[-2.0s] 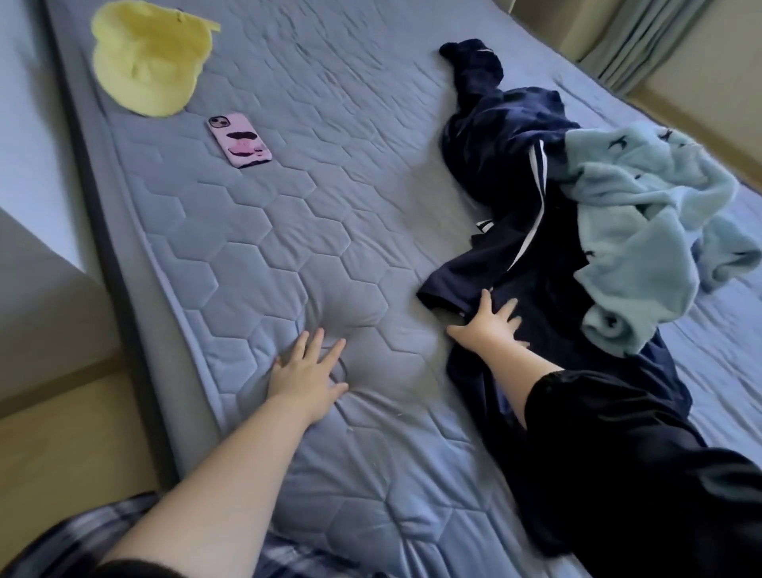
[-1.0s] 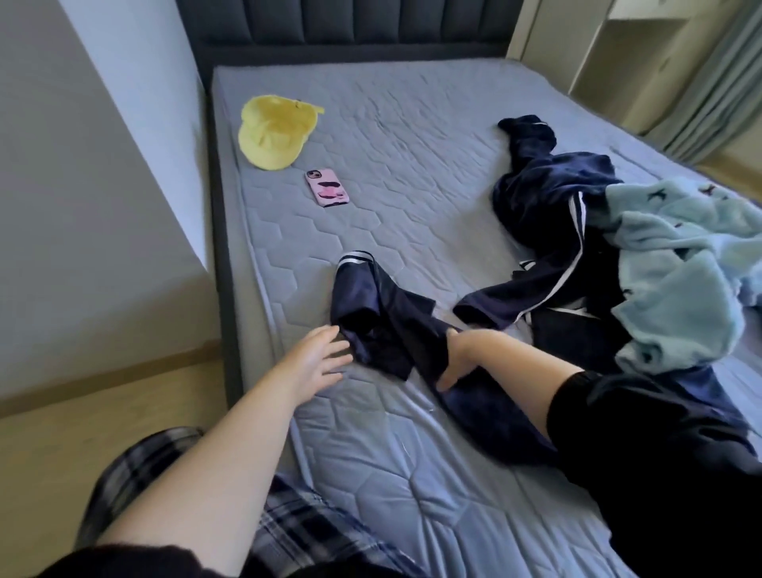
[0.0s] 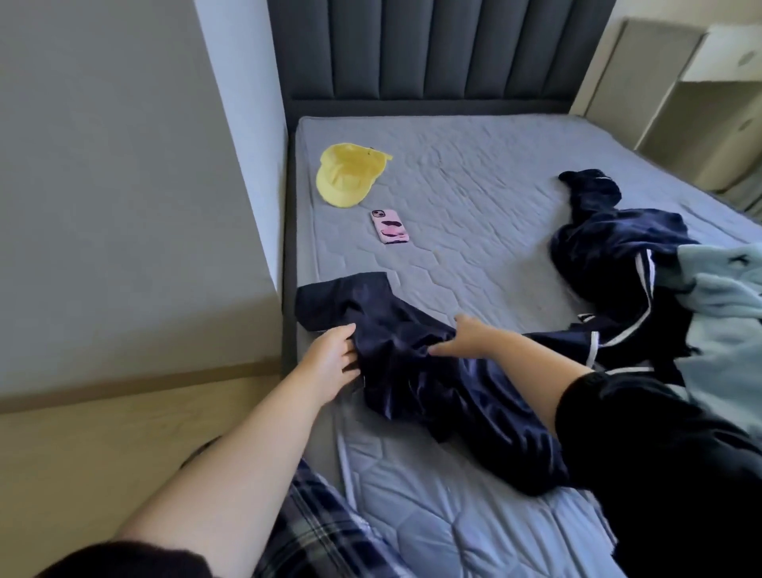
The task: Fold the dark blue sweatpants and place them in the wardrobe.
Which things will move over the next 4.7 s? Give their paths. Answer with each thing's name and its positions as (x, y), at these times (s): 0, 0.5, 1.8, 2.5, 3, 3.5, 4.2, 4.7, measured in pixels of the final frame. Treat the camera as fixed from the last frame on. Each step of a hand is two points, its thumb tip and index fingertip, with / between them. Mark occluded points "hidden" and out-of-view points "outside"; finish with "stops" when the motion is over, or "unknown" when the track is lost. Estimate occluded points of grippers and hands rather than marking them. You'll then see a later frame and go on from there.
dark blue sweatpants with white stripes: (446, 387) (432, 365) (440, 358) (276, 207) hidden hidden hidden hidden
left hand: (355, 325)/(366, 324) (379, 319)/(387, 316) (398, 326)/(394, 277) (158, 2)/outside unknown
right hand: (425, 347)/(456, 313) (436, 330)/(432, 331) (448, 311)/(426, 287) outside unknown

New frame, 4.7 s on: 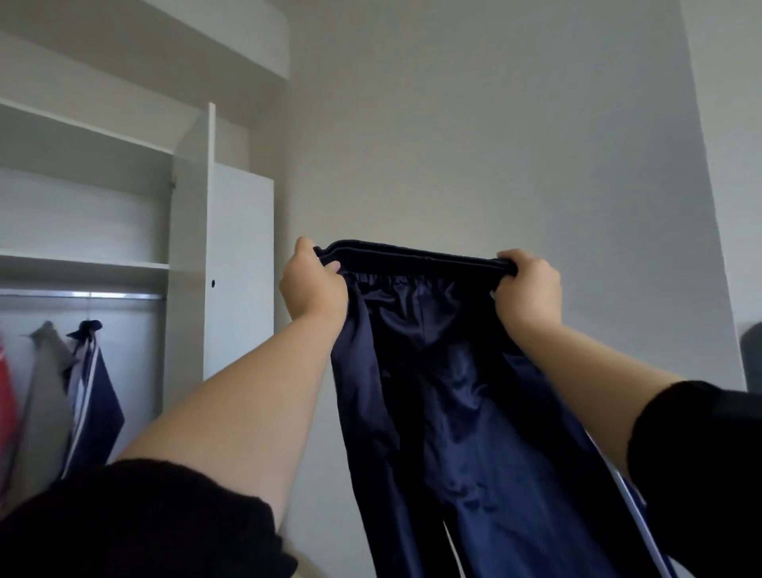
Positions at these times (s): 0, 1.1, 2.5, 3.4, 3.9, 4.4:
dark blue sweatpants with white stripes: (458, 417) (361, 448) (505, 537) (499, 561) (507, 571) outside
left hand: (315, 273)/(318, 263) (287, 318)/(267, 319) (409, 390)/(388, 391) (487, 398)/(483, 400) (491, 418)/(498, 408) (507, 420)/(501, 410)
right hand: (520, 282)/(500, 256) (446, 309)/(447, 318) (573, 380)/(588, 389) (516, 389)/(507, 392) (517, 417)/(501, 408) (523, 434)/(510, 412)

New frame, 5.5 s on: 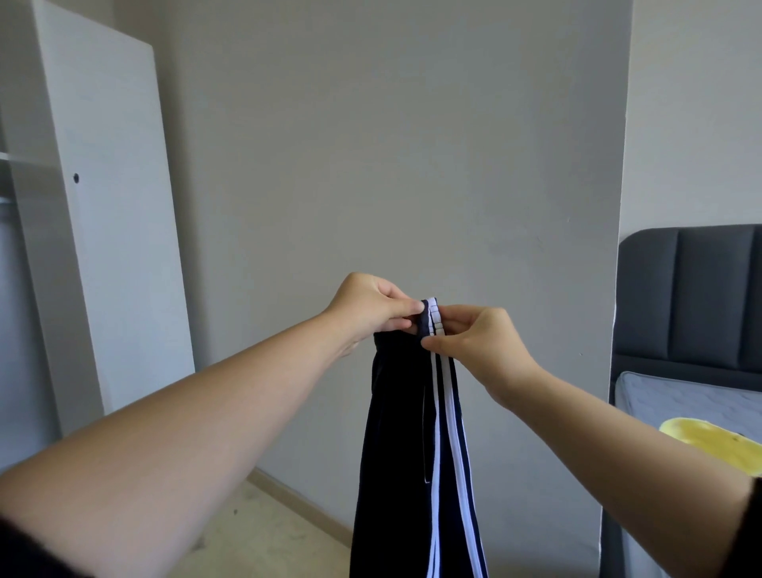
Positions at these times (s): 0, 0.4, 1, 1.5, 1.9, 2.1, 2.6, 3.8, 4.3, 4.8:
dark blue sweatpants with white stripes: (414, 447) (412, 452) (423, 440) (724, 281) outside outside outside outside outside outside
left hand: (417, 310)/(413, 311) (420, 307)/(420, 299) (442, 282)/(423, 287) (651, 61)/(631, 74) outside outside outside outside outside outside
right hand: (422, 344)/(415, 315) (434, 351)/(419, 328) (433, 338)/(437, 324) (761, 89)/(761, 107) outside outside outside outside outside outside

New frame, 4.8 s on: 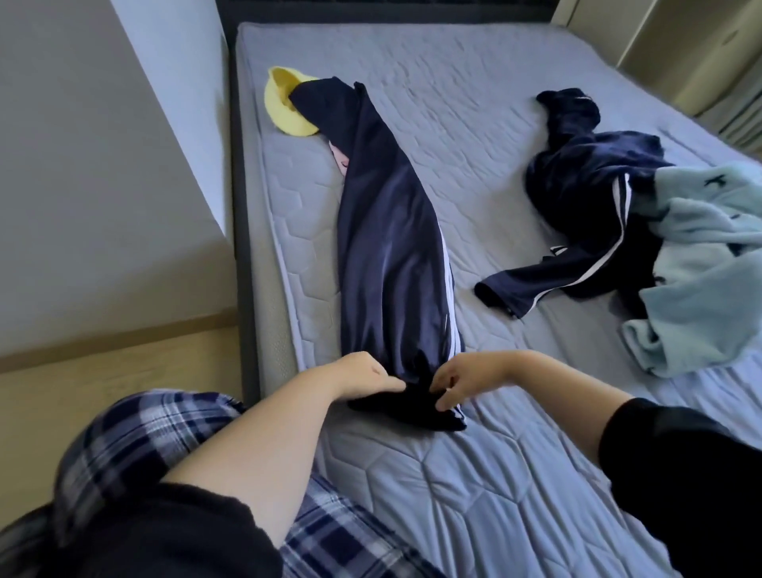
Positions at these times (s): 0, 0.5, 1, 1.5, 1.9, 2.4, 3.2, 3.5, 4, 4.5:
dark blue sweatpants with white stripes: (391, 250) (392, 261) (390, 260) (389, 262) (389, 254) (386, 228) (399, 279) (400, 282) (380, 283) (374, 280)
left hand: (401, 388)/(384, 400) (363, 347)/(346, 343) (338, 333)/(324, 337) (396, 434)/(390, 400) (380, 387)/(400, 380) (392, 351)/(384, 339) (349, 307)/(320, 296) (379, 345)/(343, 339) (303, 310)/(288, 274) (306, 314)/(297, 333)
right hand: (440, 406)/(437, 401) (449, 345)/(447, 350) (455, 335)/(458, 350) (429, 442)/(428, 393) (442, 440)/(428, 390) (448, 328)/(447, 322) (439, 283)/(460, 273) (429, 331)/(446, 334) (402, 314)/(391, 334) (386, 312)/(376, 317)

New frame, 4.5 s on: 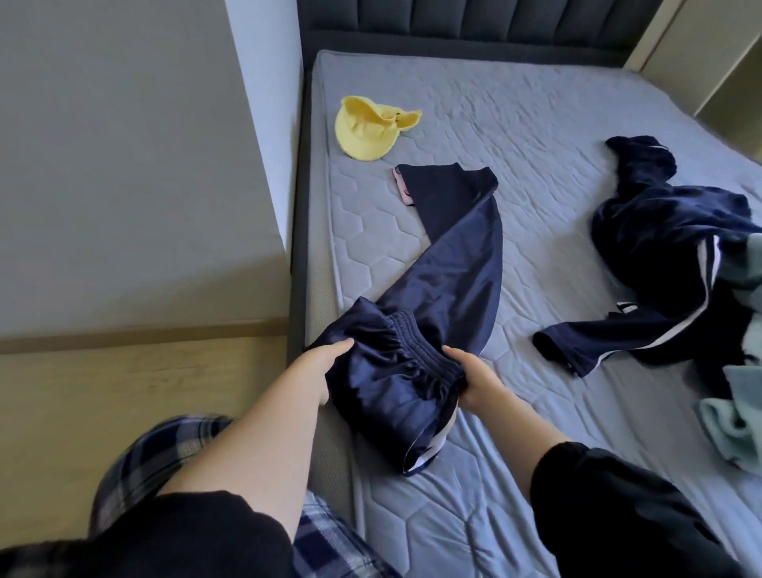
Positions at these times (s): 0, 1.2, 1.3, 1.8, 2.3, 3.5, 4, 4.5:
dark blue sweatpants with white stripes: (429, 316) (425, 306) (428, 307) (433, 306) (437, 313) (453, 287) (442, 279) (429, 317)
left hand: (358, 342)/(344, 359) (400, 343)/(373, 309) stops
right hand: (438, 351)/(425, 353) (522, 270)/(503, 275) (522, 262)/(500, 269) (533, 264)/(538, 264) (574, 227)/(588, 212) (567, 191)/(570, 179) (552, 170)/(551, 142) (543, 274)/(539, 281)

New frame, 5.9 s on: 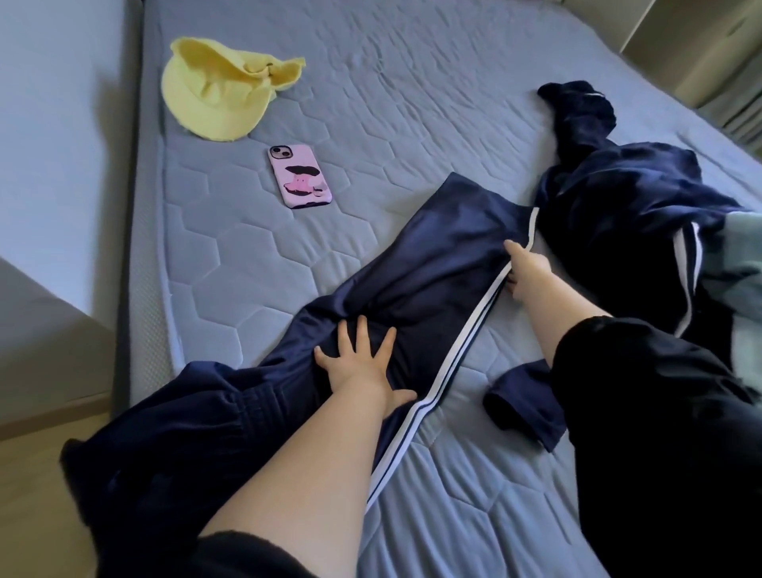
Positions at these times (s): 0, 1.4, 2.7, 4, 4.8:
dark blue sweatpants with white stripes: (363, 334) (365, 337) (324, 394) (337, 374) (299, 392)
left hand: (416, 390)/(390, 322) (416, 387)/(392, 321) (179, 487)/(160, 424) (201, 451)/(233, 446) (93, 495)/(95, 495)
right hand: (502, 241)/(509, 254) (469, 248)/(490, 223) (212, 499)/(256, 464) (293, 403)/(292, 348) (317, 439)/(318, 394)

